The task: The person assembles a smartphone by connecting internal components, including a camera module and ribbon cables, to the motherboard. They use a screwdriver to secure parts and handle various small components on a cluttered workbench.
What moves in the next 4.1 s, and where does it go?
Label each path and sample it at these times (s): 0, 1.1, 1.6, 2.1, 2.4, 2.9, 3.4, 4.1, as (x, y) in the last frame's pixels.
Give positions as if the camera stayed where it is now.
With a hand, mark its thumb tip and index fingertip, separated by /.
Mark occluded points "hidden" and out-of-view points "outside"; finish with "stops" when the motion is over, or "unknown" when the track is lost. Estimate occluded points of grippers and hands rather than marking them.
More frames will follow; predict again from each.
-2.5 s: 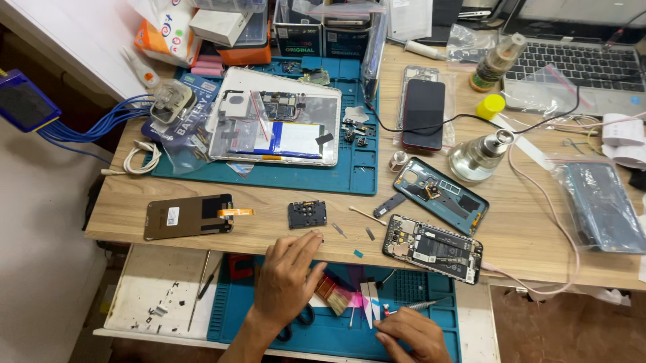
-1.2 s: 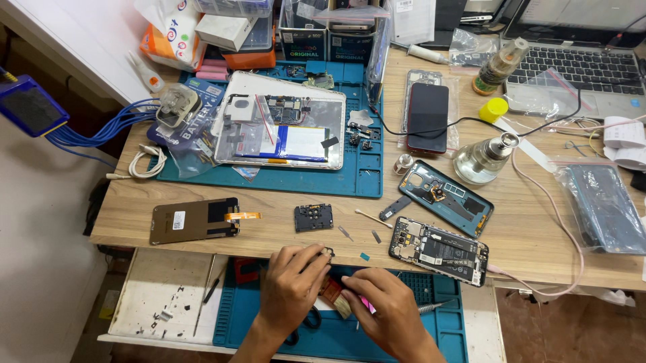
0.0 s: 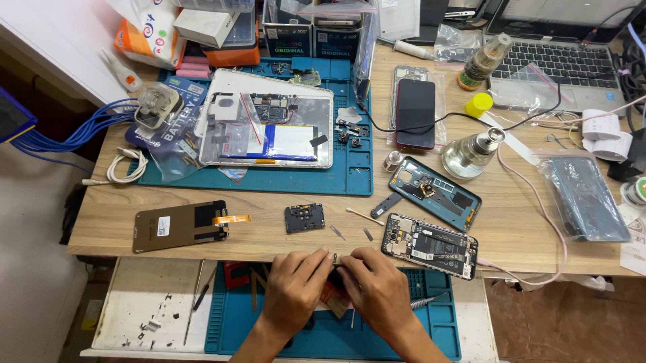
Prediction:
small black camera bracket: (333, 258) (316, 253) stops
small phone camera module: (336, 259) (331, 260) (334, 258) (363, 246) (380, 239) (406, 228) (412, 235) hidden
left hand: (329, 268)/(329, 254) (322, 264)/(319, 251) (328, 270)/(323, 254) (378, 259)/(374, 242) (395, 240)/(392, 229) (402, 235)/(402, 224) stops
right hand: (341, 265)/(343, 260) (339, 263)/(337, 263) (342, 261)/(344, 269) (415, 248)/(417, 243) (413, 236)/(415, 233) (416, 233)/(414, 228) (418, 248)/(420, 242) (403, 252)/(414, 232)

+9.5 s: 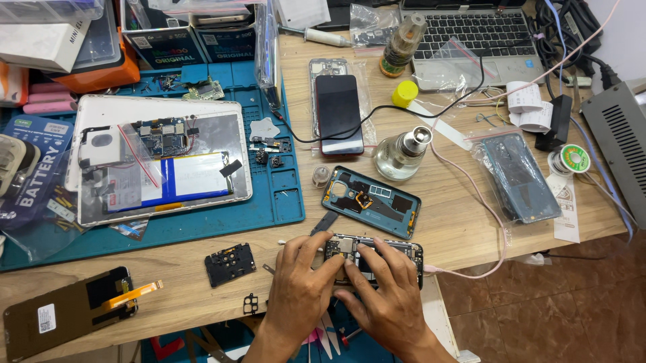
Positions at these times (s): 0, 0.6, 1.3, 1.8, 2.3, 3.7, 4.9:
small phone camera module: hidden hidden hidden (346, 261) (347, 261) hidden (334, 252)
left hand: (337, 264)/(339, 257) (335, 263)/(340, 257) (334, 265)/(341, 255) (338, 268)/(341, 257) (341, 264)/(343, 256) (339, 263)/(343, 253) (325, 264)/(329, 247)
right hand: (336, 290)/(348, 263) (331, 291)/(345, 262) (332, 288)/(345, 263) (339, 308)/(349, 280) (343, 303)/(352, 279) (340, 297)/(350, 261) (383, 300)/(397, 246)

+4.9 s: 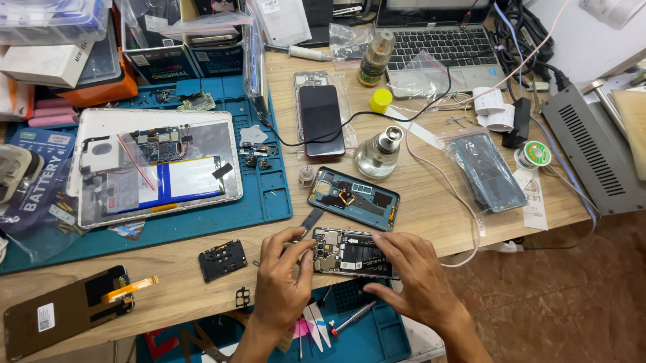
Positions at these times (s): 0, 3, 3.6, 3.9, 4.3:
left hand: (309, 255)/(313, 240) (329, 253)/(324, 242) (325, 246)/(322, 239) stops
right hand: (365, 288)/(375, 235) (348, 331)/(354, 319) (322, 285)/(330, 246) (324, 282)/(327, 243) (324, 281)/(326, 242)

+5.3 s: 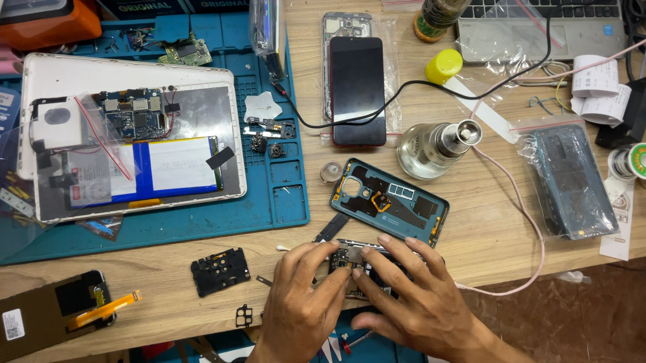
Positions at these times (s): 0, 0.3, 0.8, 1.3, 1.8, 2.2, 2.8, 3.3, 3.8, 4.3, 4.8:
right hand: (352, 327)/(355, 272) (341, 330)/(355, 272) (346, 326)/(355, 275) (348, 320)/(355, 271) (349, 321)/(355, 274) (345, 314)/(357, 274) (361, 330)/(367, 284) (357, 329)/(365, 285) (356, 328)/(363, 283) (352, 327)/(361, 280) (347, 317)/(357, 274)

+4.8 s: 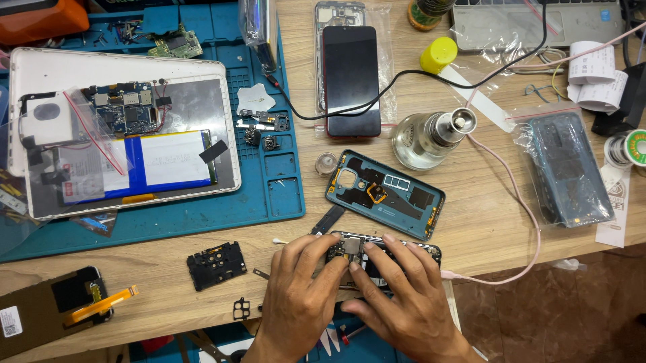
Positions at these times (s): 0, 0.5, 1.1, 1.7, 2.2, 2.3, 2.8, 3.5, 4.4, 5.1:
small gray metal connector plate: hidden hidden hidden (288, 307) (313, 317) (320, 319) (344, 329) (346, 324) (334, 301) (338, 280)
left hand: (342, 265)/(344, 255) (342, 266)/(344, 254) (337, 275)/(338, 263) (167, 292)/(211, 281) (162, 313)/(207, 292) (198, 318)/(230, 290) outside/(347, 343) (341, 356)/(351, 337) (324, 322)/(330, 299) (329, 297)/(332, 278)
right hand: (343, 309)/(353, 266) (341, 301)/(352, 265) (335, 311)/(348, 273) outside/(279, 356) (263, 318)/(263, 332) (272, 322)/(266, 329) (354, 326)/(343, 318) (352, 326)/(344, 324) (359, 278)/(362, 270) (369, 268)/(365, 257)

